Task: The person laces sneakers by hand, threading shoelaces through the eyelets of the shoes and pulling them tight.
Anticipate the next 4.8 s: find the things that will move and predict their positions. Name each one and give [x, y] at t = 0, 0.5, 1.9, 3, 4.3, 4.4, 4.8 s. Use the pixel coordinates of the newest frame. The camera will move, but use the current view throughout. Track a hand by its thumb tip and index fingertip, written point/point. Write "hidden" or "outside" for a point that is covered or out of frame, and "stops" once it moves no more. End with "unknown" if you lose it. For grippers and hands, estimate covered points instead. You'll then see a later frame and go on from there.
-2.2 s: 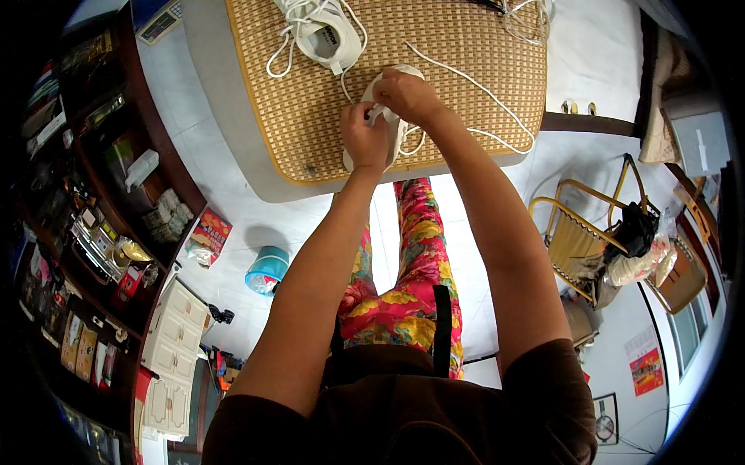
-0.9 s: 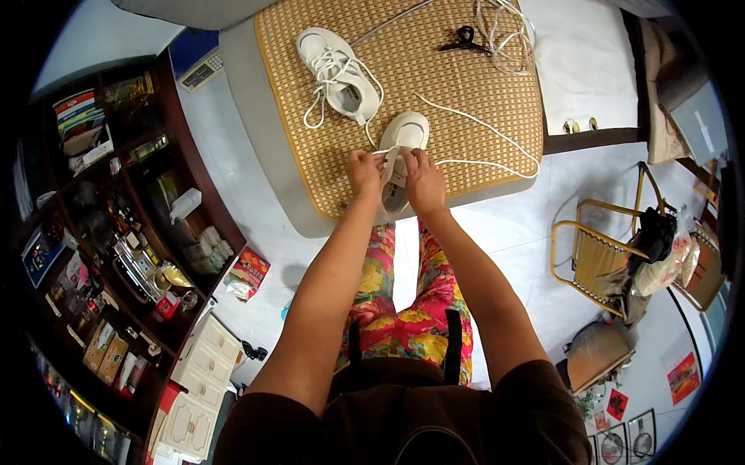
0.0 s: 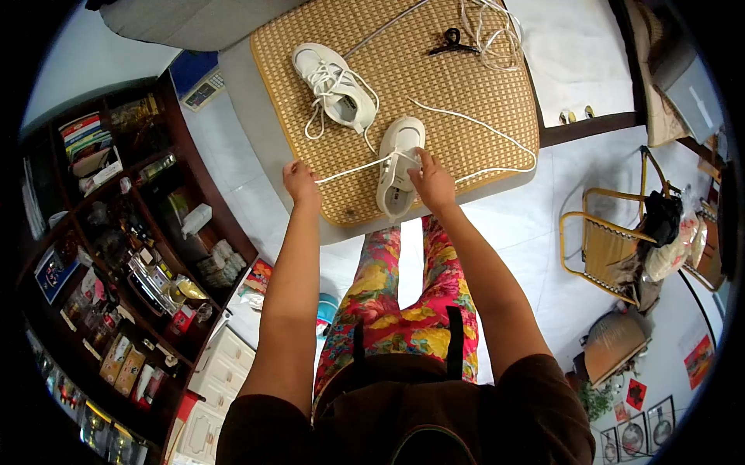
white sneaker: [399, 166] [395, 170] [395, 170] [411, 176] [438, 170] [427, 163] [428, 167]
white shoelace: [390, 157] [398, 154] [396, 212] [414, 402] [481, 219] [498, 223] [520, 223]
left hand: [300, 160]/[301, 160] [295, 152]/[293, 149] [295, 200]/[298, 193] [399, 218]/[406, 211] [442, 178]/[452, 178] [421, 168]/[425, 169] [428, 163]/[427, 166]
right hand: [413, 172]/[419, 152] [436, 176]/[438, 167] [489, 300]/[481, 277] [477, 421]/[458, 406] [488, 248]/[472, 233] [503, 262]/[485, 252] [524, 270]/[511, 260]

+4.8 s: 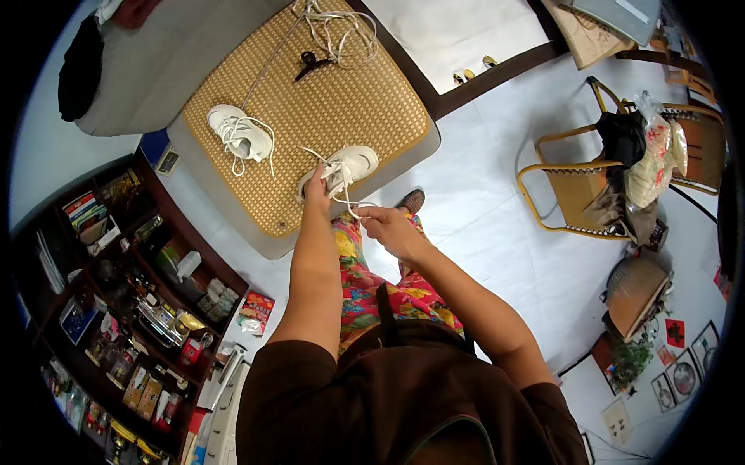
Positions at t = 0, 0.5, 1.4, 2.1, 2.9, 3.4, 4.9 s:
white sneaker: [342, 170] [360, 151] [708, 313] hidden hidden hidden hidden
white shoelace: [345, 184] [361, 195] [652, 252] [690, 176] [704, 151] hidden hidden
left hand: [319, 165]/[324, 169] [326, 149]/[340, 142] [710, 262]/[702, 248] unknown
right hand: [363, 222]/[355, 218] [384, 277]/[369, 267] [649, 327]/[650, 293] [703, 229]/[695, 222] [716, 184]/[715, 181] unknown

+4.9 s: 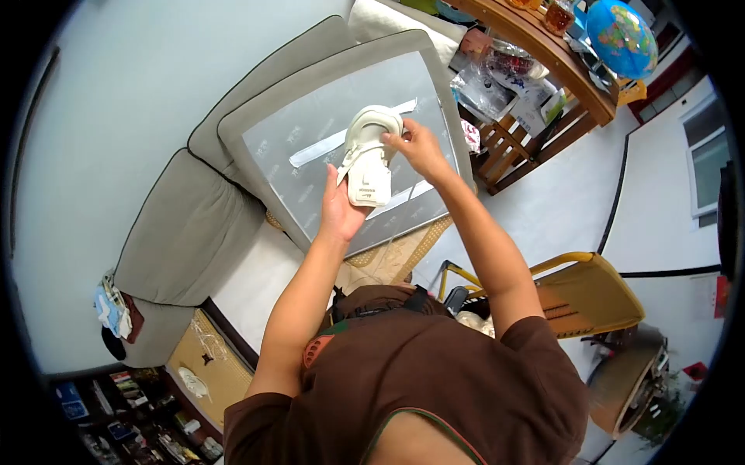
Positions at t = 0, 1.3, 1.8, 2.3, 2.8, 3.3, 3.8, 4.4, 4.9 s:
white sneaker: [370, 153] [374, 49] [362, 50] [365, 34] [369, 34] [369, 34] [369, 34] [364, 45] [361, 45]
white shoelace: [368, 148] [374, 52] [388, 72] [375, 51] [384, 63] [387, 72] [374, 62] [358, 55] [351, 58]
left hand: [335, 165]/[363, 157] [366, 68]/[358, 79] [366, 72]/[364, 62] [370, 57]/[363, 50] [368, 54]/[368, 56] [341, 66]/[338, 67] [375, 57]/[372, 55] [353, 55]/[348, 55] [352, 57]/[348, 58]
right hand: [383, 138]/[388, 129] [372, 36]/[372, 37] [364, 41]/[367, 41] [379, 37]/[374, 38] [398, 55]/[393, 56] [445, 38]/[442, 37] [376, 48]/[369, 48] [368, 40]/[367, 41] [357, 40]/[359, 43]

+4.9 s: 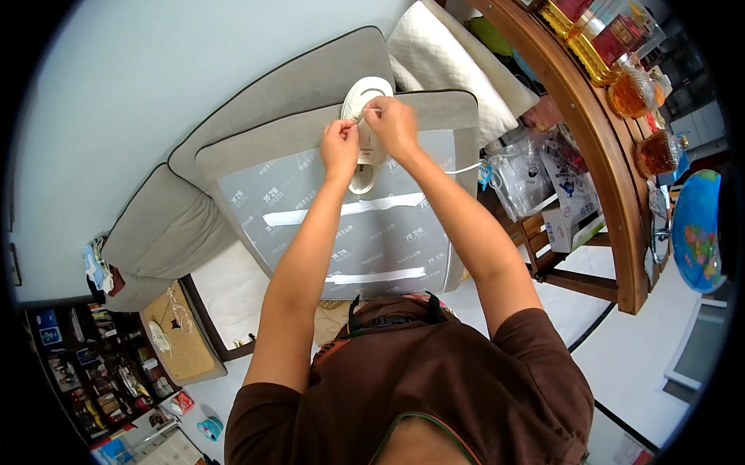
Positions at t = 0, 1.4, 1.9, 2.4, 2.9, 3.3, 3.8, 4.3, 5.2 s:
white shoelace: [360, 120] [361, 135] [360, 135] [360, 136] [361, 138] [364, 140] [362, 120] [383, 137] [355, 117]
left hand: [356, 127]/[352, 124] [347, 127]/[344, 129] [348, 124]/[347, 126] [350, 123]/[348, 123] [351, 116]/[354, 116] [355, 117]/[355, 119] [371, 134]/[355, 122] [356, 99]/[331, 76] [32, 157]/[53, 121]
right hand: [367, 110]/[370, 111] [373, 130]/[370, 127] [372, 131]/[369, 128] [372, 131]/[369, 126] [367, 109]/[365, 103] [364, 111]/[357, 105] outside unknown

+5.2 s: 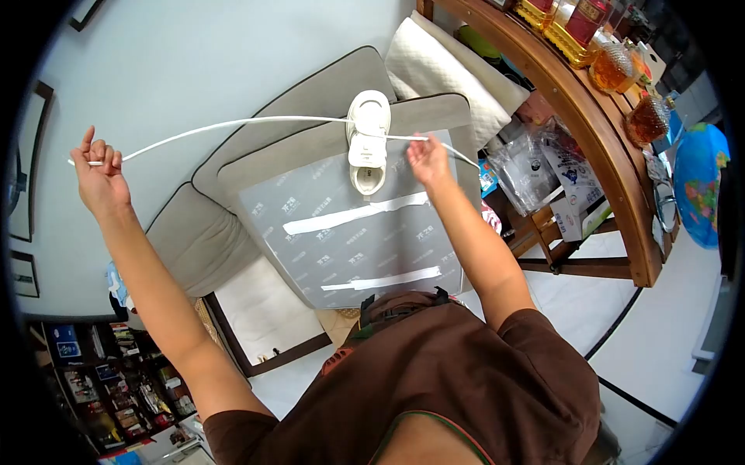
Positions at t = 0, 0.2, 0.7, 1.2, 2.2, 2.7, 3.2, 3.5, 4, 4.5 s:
white shoelace: [354, 122] [350, 127] [369, 132] [384, 133] [377, 135] [377, 132] [376, 133] [376, 133] [373, 130] [365, 134]
left hand: [76, 150]/[96, 124] [79, 147]/[99, 127] [185, 130]/[188, 132] [366, 153]/[365, 144] [374, 134]/[371, 131] [372, 133]/[371, 124] [373, 135]/[375, 124] [373, 134]/[374, 125] [370, 132]/[370, 122] [372, 141]/[358, 121]
right hand: [428, 133]/[420, 135] [472, 115]/[467, 115] [596, 141]/[582, 129] [649, 161]/[641, 143] [387, 133]/[385, 134] [384, 133]/[385, 134] [385, 133]/[388, 137] [383, 131]/[386, 134] [376, 125]/[382, 125] [377, 122]/[379, 123]

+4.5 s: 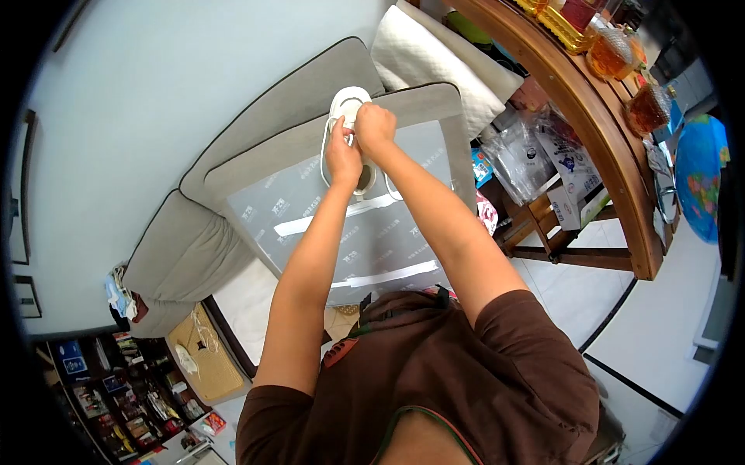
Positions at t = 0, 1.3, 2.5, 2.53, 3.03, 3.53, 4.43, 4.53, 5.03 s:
white sneaker: [353, 137] [346, 142] [330, 168] [330, 168] [346, 152] [355, 145] stops
white shoelace: [352, 130] [358, 121] [328, 143] [328, 143] [327, 146] [343, 137] [356, 131] stops
right hand: [364, 118]/[366, 118] outside unknown

